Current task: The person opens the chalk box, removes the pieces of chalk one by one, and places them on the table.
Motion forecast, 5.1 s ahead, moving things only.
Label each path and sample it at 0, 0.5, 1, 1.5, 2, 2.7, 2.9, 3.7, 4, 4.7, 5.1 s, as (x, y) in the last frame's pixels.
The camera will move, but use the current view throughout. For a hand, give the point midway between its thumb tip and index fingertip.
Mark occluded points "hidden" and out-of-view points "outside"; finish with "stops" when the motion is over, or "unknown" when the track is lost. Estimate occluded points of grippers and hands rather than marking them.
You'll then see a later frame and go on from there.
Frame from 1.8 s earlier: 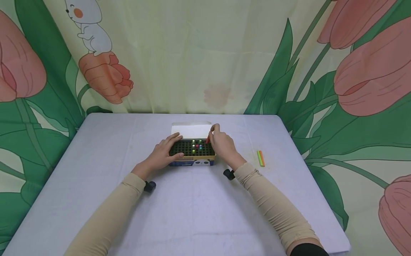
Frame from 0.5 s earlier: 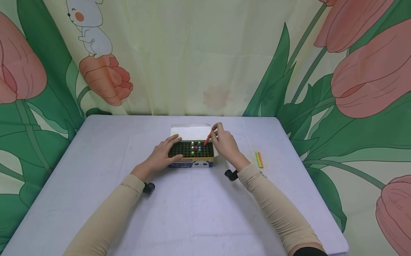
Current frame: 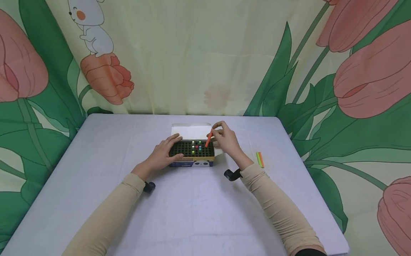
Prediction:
red-orange chalk stick: (209, 139) (212, 138) (215, 140) (219, 139) (231, 131) (241, 136) (244, 138) (248, 150) (249, 152) (251, 160) (252, 160)
right hand: (214, 129) (216, 127) (217, 129) (222, 128) (234, 121) (244, 126) (246, 128) (250, 140) (251, 143) (251, 151) (252, 152)

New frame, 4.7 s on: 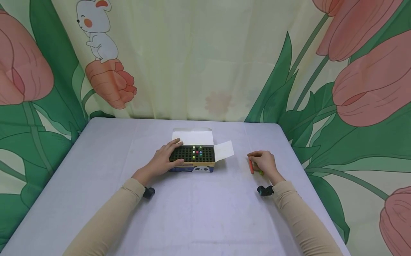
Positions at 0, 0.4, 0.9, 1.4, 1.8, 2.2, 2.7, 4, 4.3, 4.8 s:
right hand: (251, 157) (253, 158) (253, 158) (253, 159) (255, 160) (255, 160) (255, 158) (231, 122) (220, 126) (209, 135)

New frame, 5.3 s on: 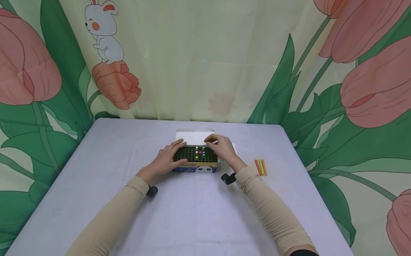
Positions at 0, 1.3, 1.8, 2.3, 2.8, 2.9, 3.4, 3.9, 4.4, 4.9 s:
light green chalk stick: (204, 148) (204, 148) (203, 147) (203, 147) (204, 147) (204, 147) (204, 147) (205, 145) (207, 142) (211, 142)
right hand: (207, 143) (204, 148) (204, 147) (204, 147) (203, 145) (203, 145) (203, 141) (206, 138) (212, 134) (216, 132)

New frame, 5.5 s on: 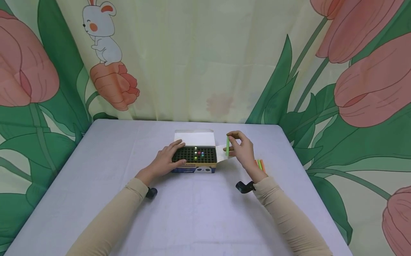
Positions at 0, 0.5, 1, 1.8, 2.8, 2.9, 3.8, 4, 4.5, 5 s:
light green chalk stick: (227, 146) (250, 153) (254, 162) hidden hidden hidden (257, 170) stops
right hand: (231, 136) (253, 143) (256, 152) (257, 161) (254, 160) (252, 155) (207, 145) (203, 155) stops

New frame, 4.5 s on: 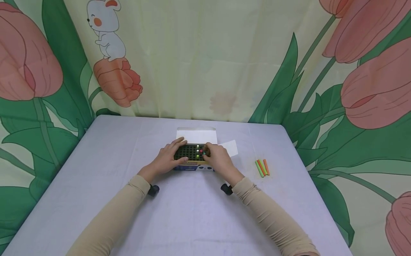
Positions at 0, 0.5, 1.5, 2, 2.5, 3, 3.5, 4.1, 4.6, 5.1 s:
teal chalk stick: (204, 154) (204, 153) (204, 152) (205, 152) (205, 150) (207, 148) (207, 147) (217, 146) (230, 148) (244, 147)
right hand: (205, 155) (205, 154) (205, 153) (205, 151) (205, 146) (210, 140) (211, 138) (222, 134) (233, 138) (248, 138)

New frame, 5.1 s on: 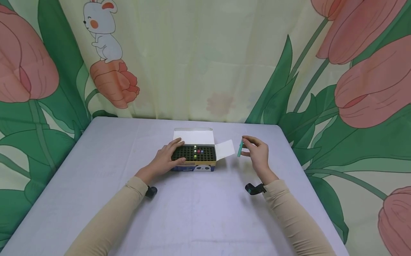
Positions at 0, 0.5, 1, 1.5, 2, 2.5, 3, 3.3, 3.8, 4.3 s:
teal chalk stick: (240, 147) (246, 161) (253, 170) stops
right hand: (245, 138) (247, 151) (250, 160) (253, 163) (253, 162) (248, 141) (210, 146) (204, 153) stops

